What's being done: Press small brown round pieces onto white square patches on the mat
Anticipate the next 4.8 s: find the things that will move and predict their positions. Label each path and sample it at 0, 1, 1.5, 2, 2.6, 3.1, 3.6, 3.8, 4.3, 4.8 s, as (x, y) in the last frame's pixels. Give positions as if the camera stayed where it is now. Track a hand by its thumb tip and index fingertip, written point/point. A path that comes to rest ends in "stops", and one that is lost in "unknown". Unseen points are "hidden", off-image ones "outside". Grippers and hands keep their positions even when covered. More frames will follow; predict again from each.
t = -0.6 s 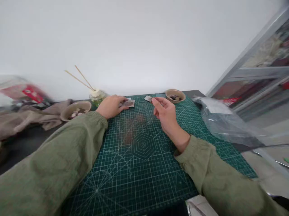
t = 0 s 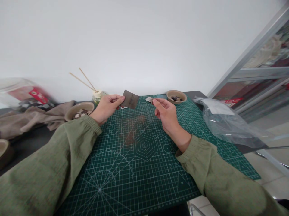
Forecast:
white stained sandpaper square: (130, 100) (128, 108) (133, 128) (129, 129) (127, 125) stops
small brown round piece: hidden hidden hidden (132, 125) (126, 133) stops
left hand: (126, 101)/(124, 97) (128, 108)/(126, 104) (128, 138)/(131, 130) (128, 135)/(129, 119) (125, 135)/(127, 128) (123, 134)/(123, 133) stops
right hand: (150, 98)/(152, 102) (149, 99)/(152, 102) (147, 101)/(149, 104) (128, 126)/(134, 124) (125, 142)/(128, 129) (127, 140)/(127, 130) (126, 145)/(127, 129) (128, 141)/(127, 129) (127, 139)/(127, 130) (127, 138)/(126, 130)

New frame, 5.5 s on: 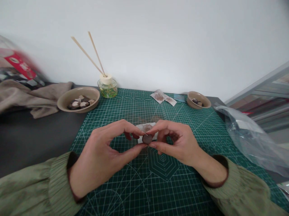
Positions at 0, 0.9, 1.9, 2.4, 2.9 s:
white stained sandpaper square: (146, 129) (146, 130) (147, 136) stops
small brown round piece: (147, 139) (154, 121) (150, 130) (149, 133) (148, 133)
left hand: (144, 141)/(143, 139) (136, 140)/(144, 131) (139, 153)/(145, 138) (137, 153)/(146, 141) (135, 150)/(146, 137)
right hand: (145, 147)/(146, 137) (152, 125)/(151, 122) (149, 131)/(147, 128) (147, 135)/(148, 131) (146, 135)/(148, 132)

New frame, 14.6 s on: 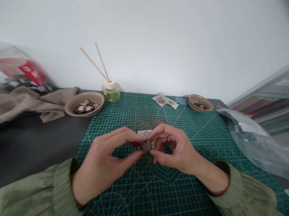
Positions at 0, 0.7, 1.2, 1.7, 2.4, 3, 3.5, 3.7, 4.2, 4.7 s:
right hand: (145, 159)/(148, 143) (145, 153)/(149, 142) (146, 155)/(149, 148) (146, 155)/(150, 148) (146, 154)/(149, 149) (146, 153)/(150, 147) (146, 152)/(149, 143) stops

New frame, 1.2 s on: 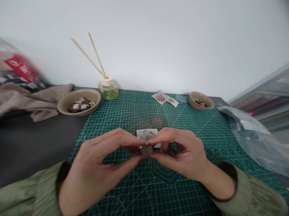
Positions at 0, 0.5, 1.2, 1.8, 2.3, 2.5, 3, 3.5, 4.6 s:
left hand: (142, 148)/(144, 149) (142, 150)/(145, 151) (142, 150)/(145, 150) (144, 148)/(144, 149) (143, 149)/(145, 149) (143, 148)/(143, 148) (145, 149)/(144, 149) (143, 148)/(143, 149) (140, 148)/(148, 144)
right hand: (145, 156)/(149, 148) (145, 156)/(150, 148) (145, 155)/(149, 149) (145, 153)/(150, 147) (146, 152)/(149, 143) (147, 152)/(149, 145) (147, 152)/(149, 145) (147, 151)/(149, 144) (146, 147)/(143, 138)

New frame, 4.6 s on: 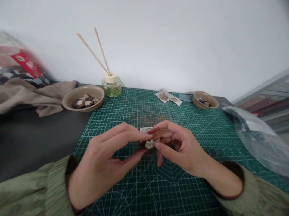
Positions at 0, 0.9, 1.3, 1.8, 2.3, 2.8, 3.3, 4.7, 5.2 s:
white stained sandpaper square: (147, 131) (147, 131) (147, 131) (147, 131) (147, 131) (149, 140) (148, 137) stops
small brown round piece: (149, 143) (149, 144) (150, 145) (150, 145) (162, 130) (154, 134) (153, 134) stops
left hand: (144, 145)/(152, 142) (141, 143)/(146, 143) (144, 144)/(146, 142) (144, 146)/(146, 145) (142, 142)/(148, 133) (144, 144)/(146, 138) (143, 143)/(145, 135) stops
right hand: (150, 145)/(147, 135) (149, 148)/(146, 135) (148, 151)/(149, 142) (149, 151)/(151, 142) (159, 138)/(163, 129) (153, 137)/(156, 136) (150, 136)/(152, 133) stops

